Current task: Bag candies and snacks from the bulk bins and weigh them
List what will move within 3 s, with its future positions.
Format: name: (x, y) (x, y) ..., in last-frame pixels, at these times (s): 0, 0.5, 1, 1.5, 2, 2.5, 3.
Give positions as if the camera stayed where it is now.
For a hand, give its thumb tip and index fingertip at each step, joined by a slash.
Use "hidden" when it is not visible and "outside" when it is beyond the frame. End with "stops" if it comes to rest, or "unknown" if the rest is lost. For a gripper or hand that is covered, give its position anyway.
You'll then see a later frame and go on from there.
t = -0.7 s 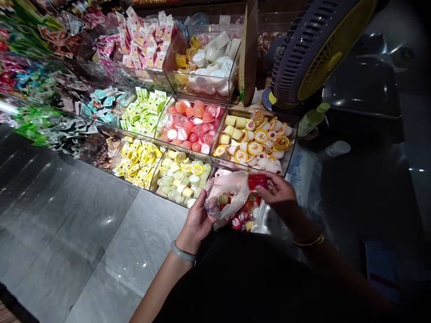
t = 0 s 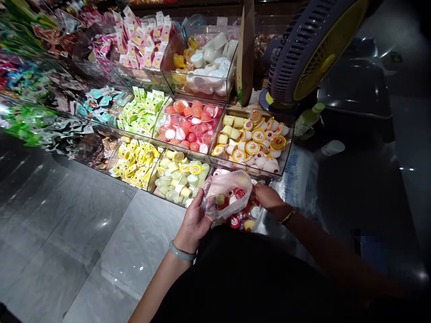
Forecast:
clear plastic bag: (227, 195) (225, 195) (225, 194) (226, 196) (224, 197) (225, 197) (226, 205)
red jelly cup: hidden (256, 197) (244, 186) (228, 200) (227, 201) (228, 202) hidden
left hand: (203, 188)/(211, 179) (202, 190)/(209, 181) (205, 188)/(212, 180) (203, 190)/(211, 181) (202, 194)/(210, 183) (203, 194)/(210, 183) (208, 200)/(214, 189)
right hand: (254, 197)/(252, 192) (257, 203)/(255, 194) (238, 195)/(237, 176) (252, 202)/(251, 206) (244, 210)/(237, 207) (270, 194)/(262, 197) (235, 187)/(237, 170)

